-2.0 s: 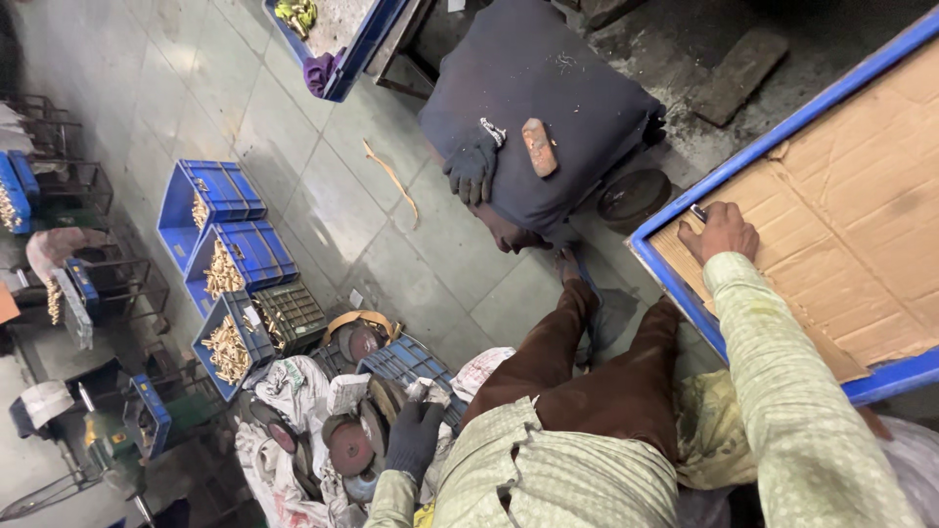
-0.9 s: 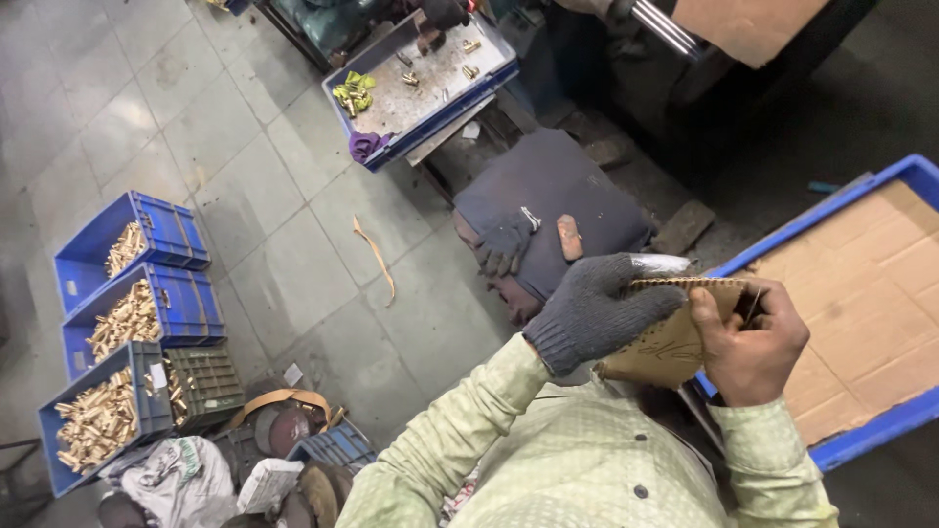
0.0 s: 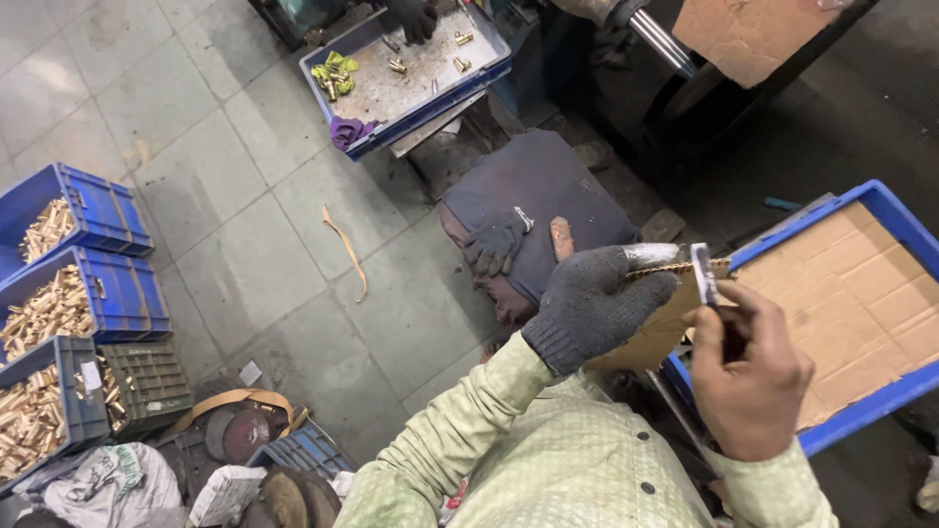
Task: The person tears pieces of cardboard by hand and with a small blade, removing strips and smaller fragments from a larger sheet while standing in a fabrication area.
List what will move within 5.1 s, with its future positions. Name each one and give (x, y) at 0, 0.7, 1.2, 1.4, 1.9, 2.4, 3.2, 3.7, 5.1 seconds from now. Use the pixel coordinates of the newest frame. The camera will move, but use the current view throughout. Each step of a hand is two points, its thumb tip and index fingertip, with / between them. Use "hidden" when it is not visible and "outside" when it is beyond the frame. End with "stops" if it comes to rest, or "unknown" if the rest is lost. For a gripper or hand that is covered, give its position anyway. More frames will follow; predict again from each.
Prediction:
corrugated cardboard piece: (657, 326) (689, 297) (697, 291) (695, 292) (690, 279) (676, 257) (686, 245) (689, 246) (632, 314)
small metal blade: (704, 276) (714, 281) (719, 280) (718, 277) (707, 267) (680, 285) (698, 245) (693, 247) (646, 287)
left hand: (668, 285)/(668, 257) (697, 288)/(692, 251) (705, 285)/(704, 251) (705, 286)/(707, 254) (699, 279)/(696, 257) (682, 245)/(663, 240) (693, 254)/(689, 229) (696, 257)/(691, 231) (644, 278)/(631, 265)
right hand: (709, 311)/(727, 285) (717, 309)/(721, 297) (715, 307)/(721, 292) (713, 305)/(717, 296) (700, 292)/(702, 302) (681, 311)/(686, 321) (695, 267)/(701, 270) (694, 268)/(698, 276) (643, 294)/(659, 310)

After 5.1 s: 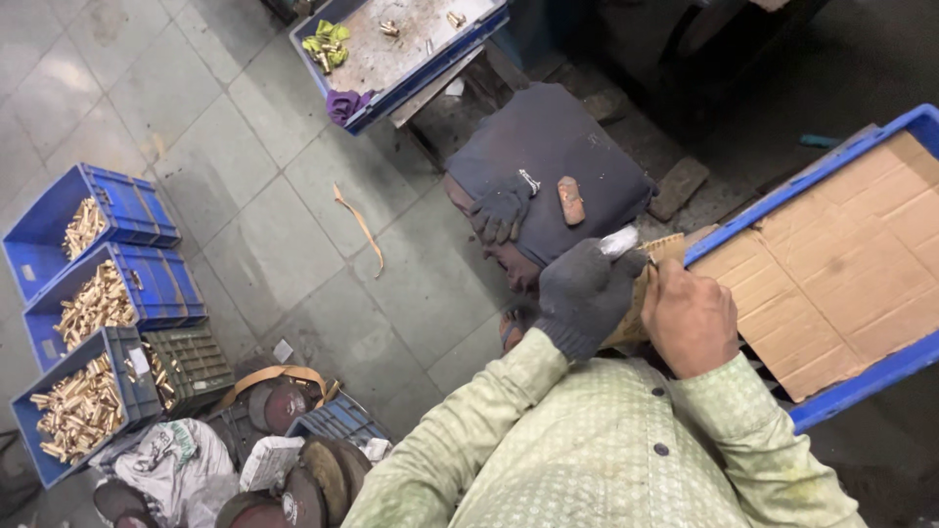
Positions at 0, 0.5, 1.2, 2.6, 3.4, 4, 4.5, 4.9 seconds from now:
corrugated cardboard piece: (643, 286) (631, 248) (643, 275) (652, 262) (642, 285) (641, 248) (652, 271) (677, 292)
small metal blade: (650, 261) (636, 264) (666, 240) (654, 270) (660, 273) hidden hidden hidden
left hand: (643, 254)/(629, 240) (622, 208)/(598, 218) (656, 220)/(640, 201) (649, 232)/(625, 236) (661, 228)/(625, 218) (643, 267)/(616, 268) (640, 299)/(618, 298) (650, 310)/(637, 294)
right hand: (647, 269)/(665, 284) (645, 285)/(654, 293) (665, 255)/(677, 271) (654, 291)/(666, 302) (659, 296)/(671, 307) (646, 303)/(642, 293) (636, 314)/(640, 315) (659, 332)/(666, 331)

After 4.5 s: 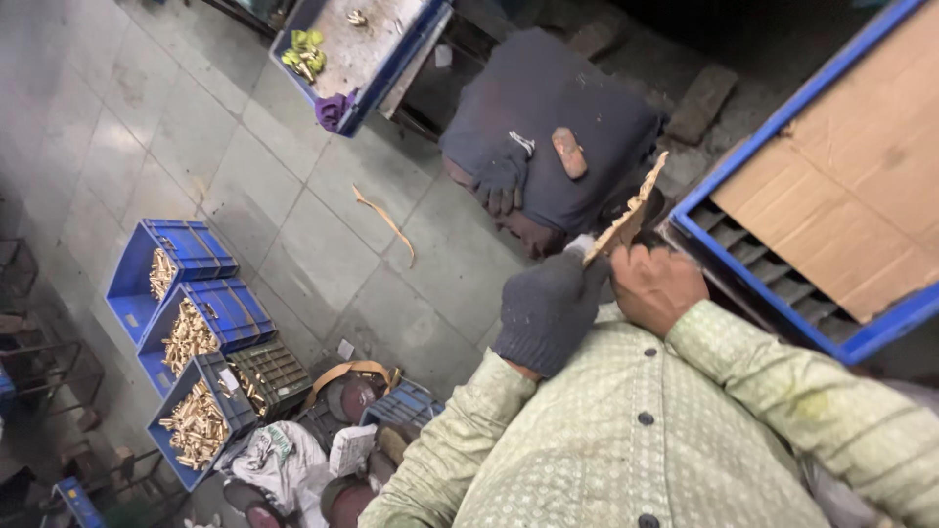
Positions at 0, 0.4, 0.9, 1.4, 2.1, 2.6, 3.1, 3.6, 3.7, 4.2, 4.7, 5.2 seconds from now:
corrugated cardboard piece: (624, 227) (655, 244) (633, 224) (654, 227) (630, 230) (619, 216) (594, 205) (600, 200) (590, 190) (593, 211) (590, 216) (576, 214)
small metal blade: hidden hidden hidden hidden (709, 171) (673, 147) (681, 119) (697, 111) (677, 138) (684, 160) (691, 182) hidden
narrow torn cardboard strip: hidden hidden hidden hidden hidden hidden (636, 96) (661, 80) (635, 65) (673, 87) (686, 100) (701, 96)
left hand: (605, 267)/(585, 270) (616, 278)/(601, 262) (617, 276)/(602, 276) (631, 278)/(610, 279) (551, 253)/(546, 236) (515, 187)/(516, 147) (555, 171)/(567, 179) (556, 160)/(564, 176) (543, 153)/(558, 165) (569, 182)/(578, 171) (566, 182)/(585, 172) (557, 178)/(570, 164)
right hand: (624, 272)/(628, 272) (654, 285)/(661, 282) (643, 274)/(653, 270) (663, 267)/(668, 264) (707, 193)/(701, 196) (634, 174)/(635, 169) (619, 157)/(623, 154) (640, 161)/(640, 164) (629, 175)/(632, 176) (633, 174)/(640, 183) (626, 178)/(650, 179) (618, 166)/(639, 155)

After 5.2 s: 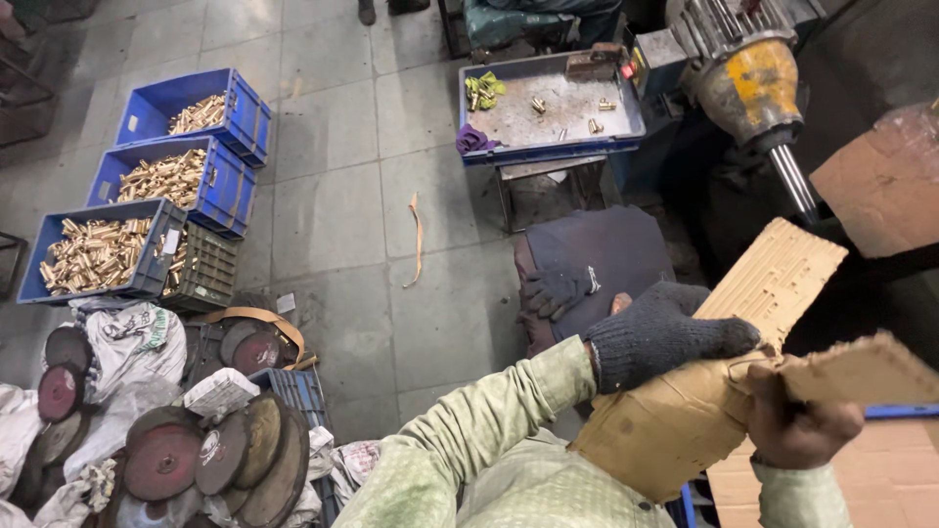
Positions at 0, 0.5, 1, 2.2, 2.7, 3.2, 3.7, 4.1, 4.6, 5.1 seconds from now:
corrugated cardboard piece: (704, 367) (688, 357) (696, 359) (687, 351) (692, 361) (698, 344) (705, 344) (701, 356) (703, 362) (685, 370)
small metal blade: hidden hidden hidden hidden (788, 380) (793, 379) (798, 377) (774, 401) (793, 390) (783, 389)
narrow torn cardboard strip: (858, 373) (817, 321) (838, 317) (749, 424) (847, 305) (738, 434) (857, 265) (845, 331) (840, 289) (685, 467)
left hand: (753, 336)/(744, 334) (728, 323)/(712, 322) (731, 309)/(726, 316) (710, 312)/(700, 322) (710, 323)/(696, 319) (710, 313)/(703, 321) (721, 315)/(717, 311) (713, 320)/(705, 329) (718, 320)/(710, 327) (711, 326)/(697, 336)
right hand: (756, 363)/(770, 369) (732, 345)/(743, 357) (741, 353)/(750, 361) (726, 346)/(747, 373) (730, 350)/(738, 363) (720, 354)/(742, 363) (738, 356)/(733, 361) (715, 361)/(739, 386) (723, 374)/(723, 369) (718, 370)/(739, 393)

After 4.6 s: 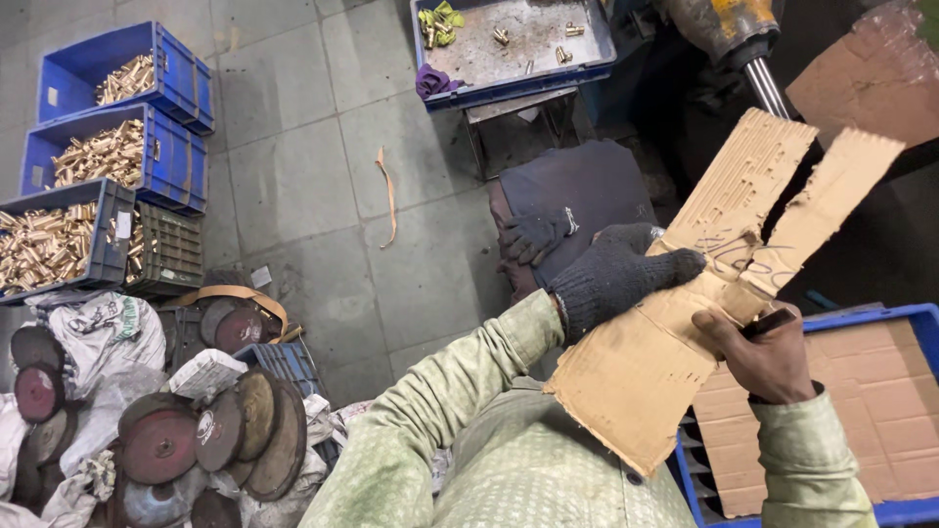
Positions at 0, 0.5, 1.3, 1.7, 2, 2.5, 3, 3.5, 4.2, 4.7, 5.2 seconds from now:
corrugated cardboard piece: (681, 305) (663, 315) (682, 271) (666, 283) (668, 270) (646, 257) (639, 253) (636, 260) (626, 252) (599, 232) (453, 181)
small metal blade: (769, 323) (759, 323) (744, 323) (734, 326) (725, 328) hidden hidden hidden hidden hidden hidden
narrow torn cardboard strip: (814, 217) (668, 411) (830, 197) (674, 380) (796, 272) (668, 354) (633, 380) (613, 408) (607, 399) (595, 382) (600, 353)
left hand: (695, 263)/(686, 270) (688, 269)/(673, 280) (674, 265)/(663, 263) (674, 263)/(655, 268) (663, 254)/(648, 256) (644, 244)/(628, 250) (639, 239)/(626, 247) (638, 243)/(624, 254) (620, 231)/(617, 239) (596, 215)/(592, 223) (449, 175)/(448, 194)
right hand: (700, 315)/(700, 309) (695, 312)/(717, 332) (692, 307)/(690, 307) (685, 310)/(704, 322) (674, 307)/(685, 323) (666, 310)/(665, 303) (653, 321)/(660, 302) (640, 309)/(670, 334) (621, 347)/(629, 333) (599, 359)/(602, 341) (613, 306)/(622, 306)

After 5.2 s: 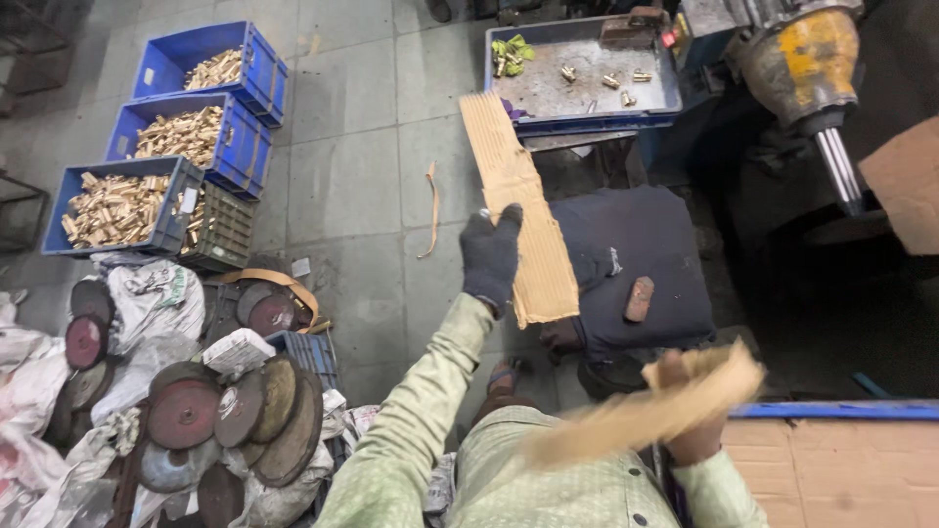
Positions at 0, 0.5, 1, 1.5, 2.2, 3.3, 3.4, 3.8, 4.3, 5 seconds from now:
corrugated cardboard piece: (521, 213) (497, 176) (653, 257) (737, 408) (771, 447) (808, 444) (811, 444) (803, 441) (786, 438) (788, 431)
small metal blade: hidden (552, 358) (732, 359) (813, 426) (842, 457) (810, 452) (813, 452) (808, 450) (788, 443) (778, 426)
narrow torn cardboard strip: (646, 414) (492, 361) stops
left hand: (519, 207)/(514, 224) (500, 205)/(499, 206) (646, 255)/(638, 247) (743, 416)/(773, 381) (805, 442)/(819, 410) (816, 448)/(822, 427) (814, 451)/(818, 430) (813, 459)/(813, 435) (802, 456)/(786, 439) (790, 444)/(787, 426)
right hand: (665, 366)/(675, 368) (533, 356)/(546, 367) (697, 354)/(685, 362) (789, 420)/(753, 423) (825, 491)/(807, 482) (795, 470)/(786, 476) (791, 470)/(783, 477) (784, 468)/(779, 479) (778, 459)/(777, 471) (757, 447)/(760, 459)

